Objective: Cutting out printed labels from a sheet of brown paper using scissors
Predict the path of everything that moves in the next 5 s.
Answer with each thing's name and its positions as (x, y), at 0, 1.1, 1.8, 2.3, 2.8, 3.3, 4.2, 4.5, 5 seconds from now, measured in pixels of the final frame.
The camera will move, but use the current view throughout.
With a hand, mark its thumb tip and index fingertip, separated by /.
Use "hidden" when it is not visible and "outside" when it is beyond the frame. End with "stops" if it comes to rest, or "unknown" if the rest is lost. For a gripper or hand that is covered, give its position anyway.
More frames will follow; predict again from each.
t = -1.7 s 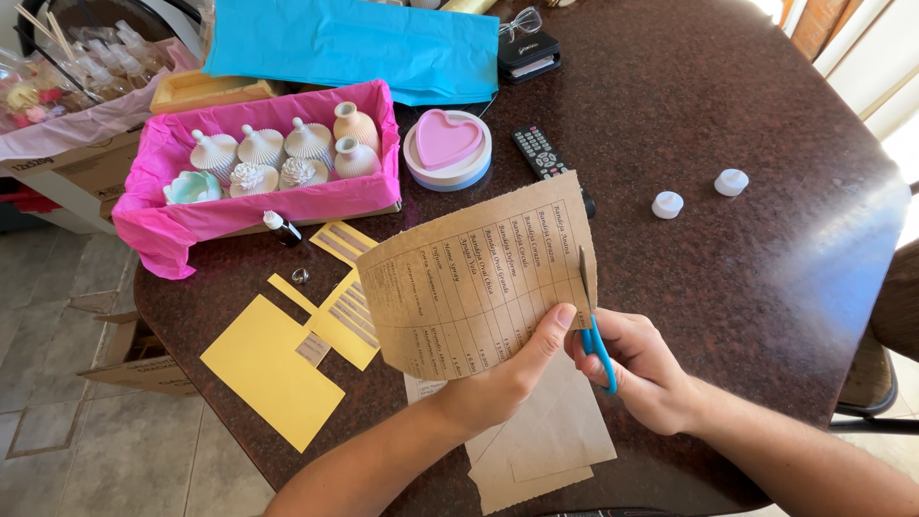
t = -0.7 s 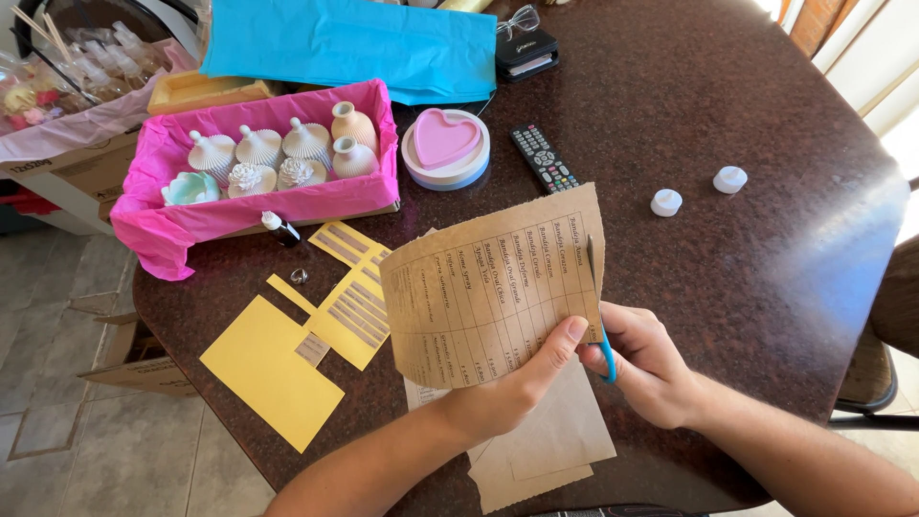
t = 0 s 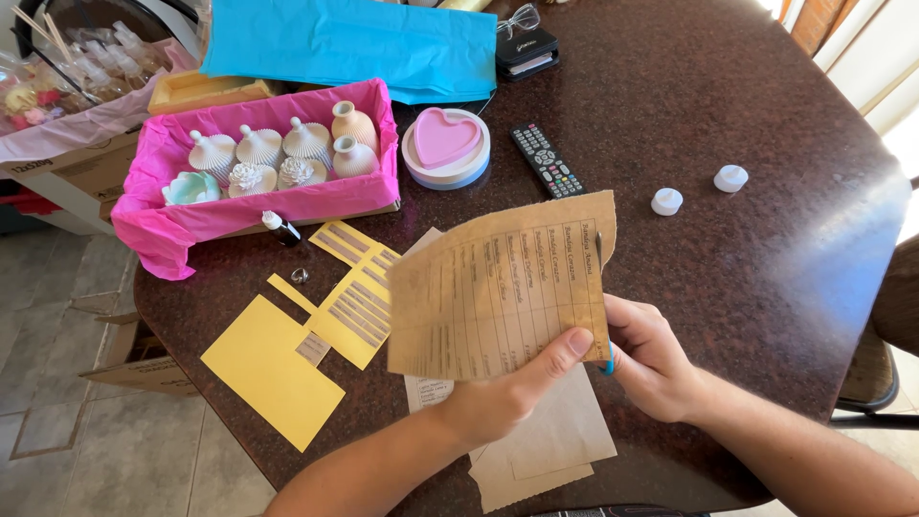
blue-handled scissors: (609, 345) (619, 345) (605, 287) (630, 257) (627, 297) (567, 342) (582, 316) stops
brown paper sheet of printed labels: (500, 290) (506, 298) (490, 229) (505, 216) (480, 222) (457, 194) (487, 211) stops
left hand: (583, 336)/(593, 297) (592, 340)/(605, 292) (508, 250)/(469, 208) (515, 288)/(428, 153) (495, 270)/(471, 180) (488, 261)/(450, 170) (511, 280)/(476, 190) stops
right hand: (589, 343)/(567, 335) (594, 332)/(583, 334) (589, 320)/(593, 347) (604, 282)/(602, 262) (622, 339)/(606, 343) (583, 384)/(594, 390) (591, 363)/(587, 367) stops

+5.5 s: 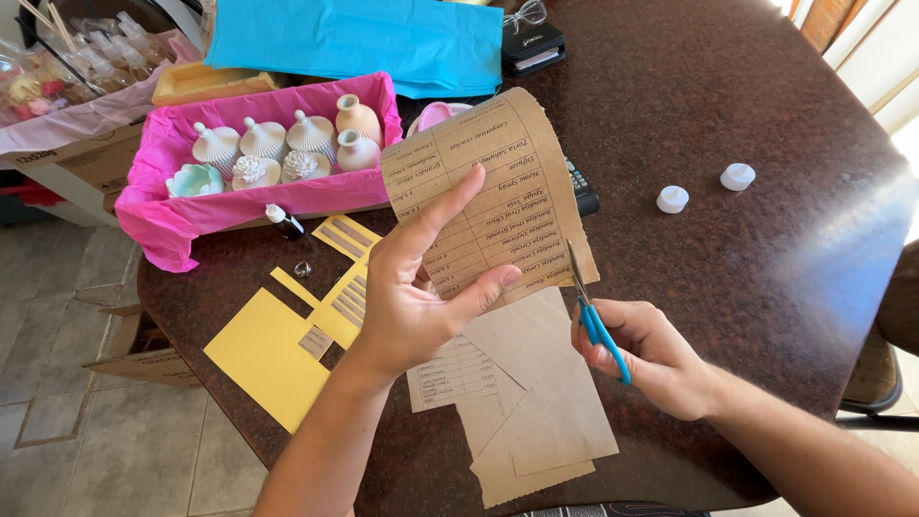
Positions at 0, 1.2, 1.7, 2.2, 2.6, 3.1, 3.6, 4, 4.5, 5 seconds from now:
blue-handled scissors: (586, 304) (591, 304) (602, 305) (595, 321) (599, 320) (611, 325) (622, 329) (623, 331) (630, 327) (615, 341)
brown paper sheet of printed labels: (491, 203) (504, 213) (522, 228) (469, 162) (481, 170) (496, 177) (515, 190) (523, 194) (543, 207) (507, 224)
left hand: (516, 272)/(479, 176) (529, 287)/(496, 187) (543, 300)/(517, 201) (501, 264)/(478, 184) (515, 280)/(488, 199) (530, 294)/(506, 207) (540, 308)/(526, 218) (542, 310)/(529, 220) (554, 321)/(546, 232) (524, 300)/(500, 217)
right hand: (591, 352)/(600, 364) (587, 345)/(598, 359) (591, 338)/(592, 352) (588, 348)/(596, 358) (588, 351)/(577, 355) (597, 356)/(551, 315) (612, 351)/(554, 306) (606, 345)/(563, 305) (610, 341)/(565, 302) (603, 352)/(556, 326)

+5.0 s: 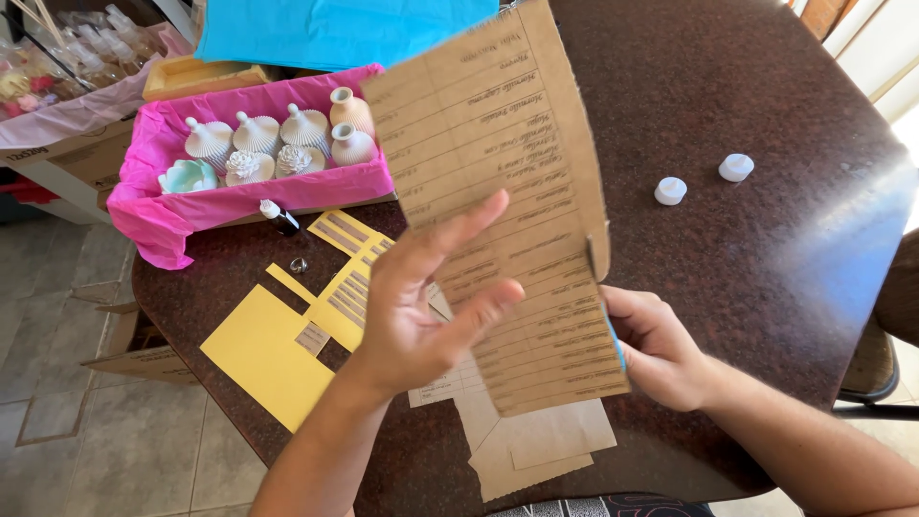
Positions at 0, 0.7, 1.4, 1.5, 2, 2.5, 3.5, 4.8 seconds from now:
blue-handled scissors: (613, 333) (621, 342) (623, 326) (624, 332) (623, 354) (594, 263) (622, 317) (618, 328)
brown paper sheet of printed labels: (503, 215) (516, 224) (543, 243) (543, 243) (525, 266) (523, 271) (547, 284) (541, 316)
left hand: (521, 293)/(496, 209) (528, 295)/(513, 223) (542, 313)/(534, 233) (543, 314)/(536, 234) (526, 290)/(516, 235) (530, 295)/(520, 236) (549, 310)/(549, 247) (537, 302)/(536, 247)

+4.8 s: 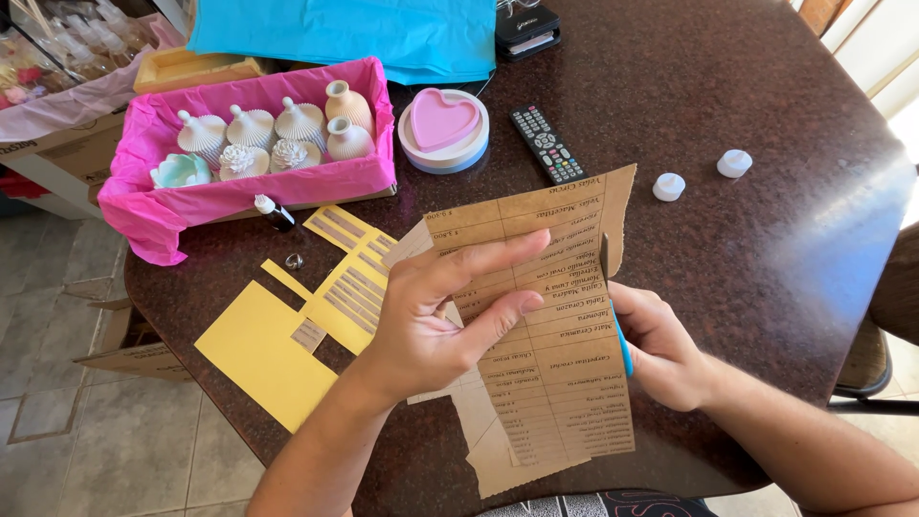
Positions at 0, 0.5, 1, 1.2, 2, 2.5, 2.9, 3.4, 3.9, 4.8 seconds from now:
blue-handled scissors: (619, 325) (625, 319) (630, 309) (631, 324) (640, 307) (654, 205) (612, 255) (680, 205) (625, 229) (596, 250)
brown paper sheet of printed labels: (543, 313) (551, 327) (558, 337) (560, 337) (564, 351) (550, 333) (525, 378) (478, 238) (488, 307) (514, 317)
L-shaped brown paper offcut strip: hidden hidden hidden hidden hidden (614, 185) (625, 375) stops
left hand: (538, 298)/(538, 243) (548, 313)/(553, 254) (557, 323)/(561, 262) (558, 321)/(563, 259) (569, 336)/(581, 274) (554, 318)/(570, 266) (545, 357)/(562, 337) (528, 380)/(519, 292) (498, 310)/(492, 306) (515, 324)/(519, 316)
right hand: (607, 343)/(555, 304) (611, 345)/(561, 310) (614, 341)/(570, 305) (612, 339)/(568, 308) (617, 332)/(584, 303) (692, 230)/(618, 281) (582, 294)/(579, 270) (618, 221)/(621, 224) (585, 259)/(574, 256) (559, 286)/(563, 274)

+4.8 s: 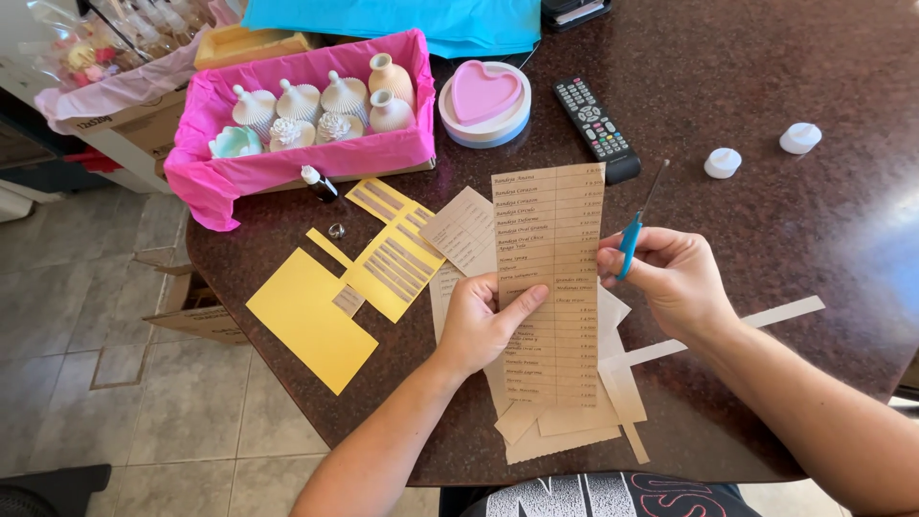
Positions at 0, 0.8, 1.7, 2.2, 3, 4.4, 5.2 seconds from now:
blue-handled scissors: (638, 220) (641, 215) (638, 220) (640, 217) (660, 213) (561, 343) (565, 337)
brown paper sheet of printed labels: (549, 284) (559, 262) (558, 263) (560, 265) (566, 259) (484, 263) (505, 271)
left hand: (549, 289)/(553, 283) (527, 273)/(532, 275) (506, 263)/(518, 269) (507, 267)/(519, 274) (520, 281)/(532, 291) (486, 270)/(480, 248) (507, 270)/(493, 251)
right hand: (596, 255)/(601, 244) (602, 247)/(609, 239) (605, 258)/(612, 252) (607, 257)/(615, 253) (615, 250)/(627, 245) (566, 379)/(583, 386) (569, 376)/(582, 380)

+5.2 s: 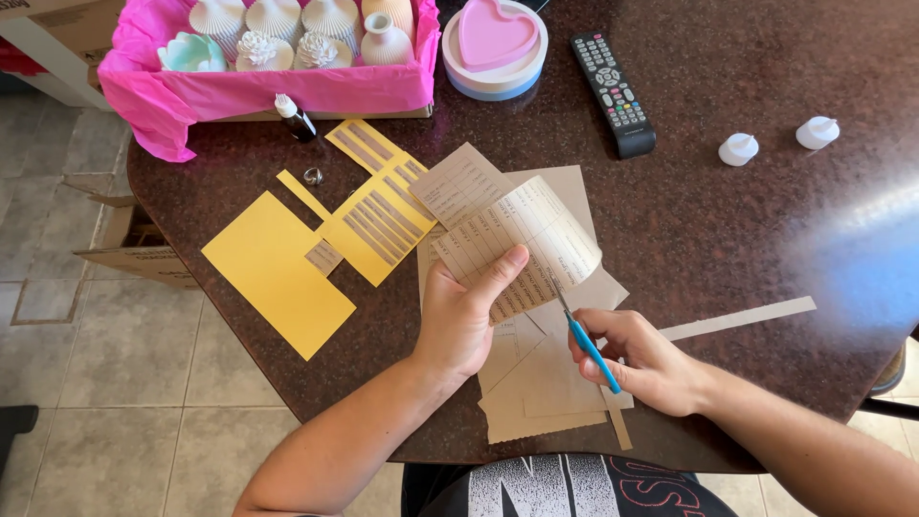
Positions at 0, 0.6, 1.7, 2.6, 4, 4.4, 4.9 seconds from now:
brown paper sheet of printed labels: (523, 247) (522, 247) (518, 243) (527, 248) (551, 258) (555, 258) (547, 277)
left hand: (527, 246)/(511, 222) (529, 247)/(511, 222) (525, 243)/(507, 220) (531, 252)/(515, 222) (554, 266)/(542, 239) (562, 272)/(551, 247) (552, 265)/(542, 269)
right hand: (578, 367)/(584, 369) (578, 365)/(582, 366) (572, 359)/(595, 374) (572, 353)/(600, 375) (573, 348)/(594, 369) (574, 347)/(594, 367) (575, 356)/(593, 372)

